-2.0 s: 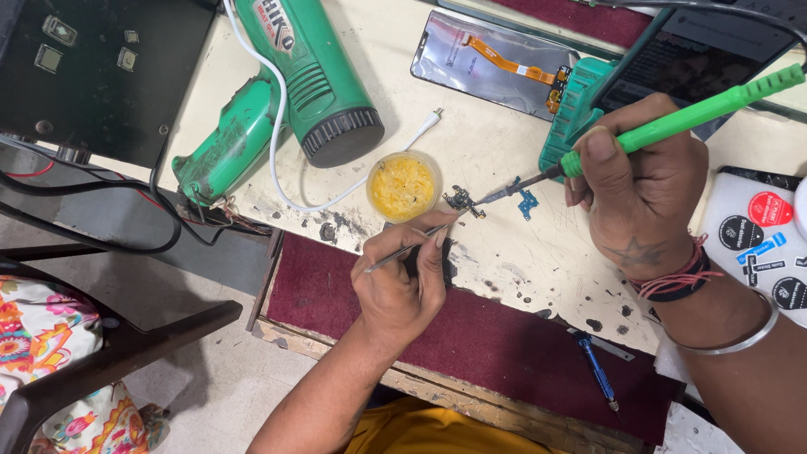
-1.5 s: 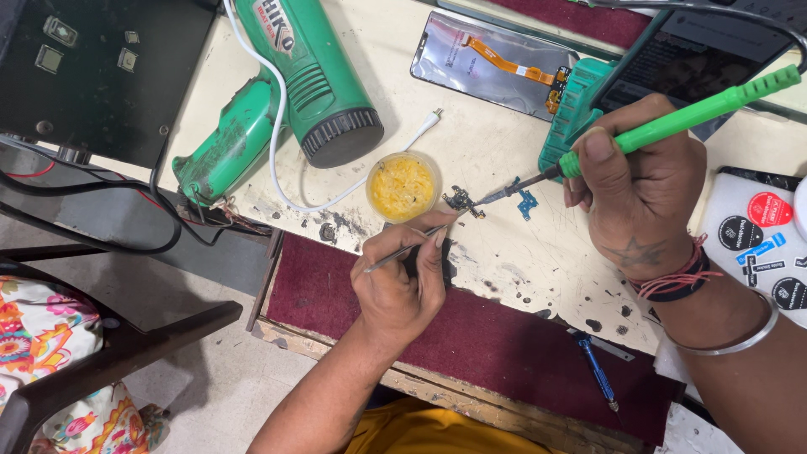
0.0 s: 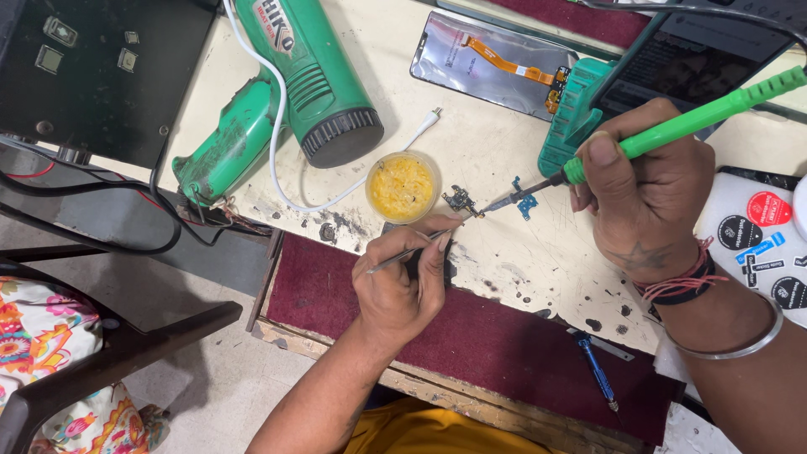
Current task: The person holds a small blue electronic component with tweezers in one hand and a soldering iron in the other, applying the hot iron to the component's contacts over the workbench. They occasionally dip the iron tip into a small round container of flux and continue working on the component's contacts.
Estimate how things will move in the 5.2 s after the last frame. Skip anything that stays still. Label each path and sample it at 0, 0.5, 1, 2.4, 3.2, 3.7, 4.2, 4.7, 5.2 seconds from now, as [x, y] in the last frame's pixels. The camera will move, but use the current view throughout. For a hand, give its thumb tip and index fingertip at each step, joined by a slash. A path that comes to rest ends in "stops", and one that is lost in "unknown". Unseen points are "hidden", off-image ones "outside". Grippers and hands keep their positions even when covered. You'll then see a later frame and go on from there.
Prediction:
small dark circuit board: [462, 201] [462, 201] [462, 201] [462, 201] [462, 201] [462, 201] [463, 202] [461, 220] [459, 220]
right hand: [600, 140]/[596, 152] [602, 139]/[601, 151] [602, 141]/[601, 151] [601, 140]/[600, 153] [605, 140]/[605, 149] [602, 139]/[599, 150] [603, 138]/[600, 149] [601, 144]/[598, 160] [586, 151]/[583, 172]

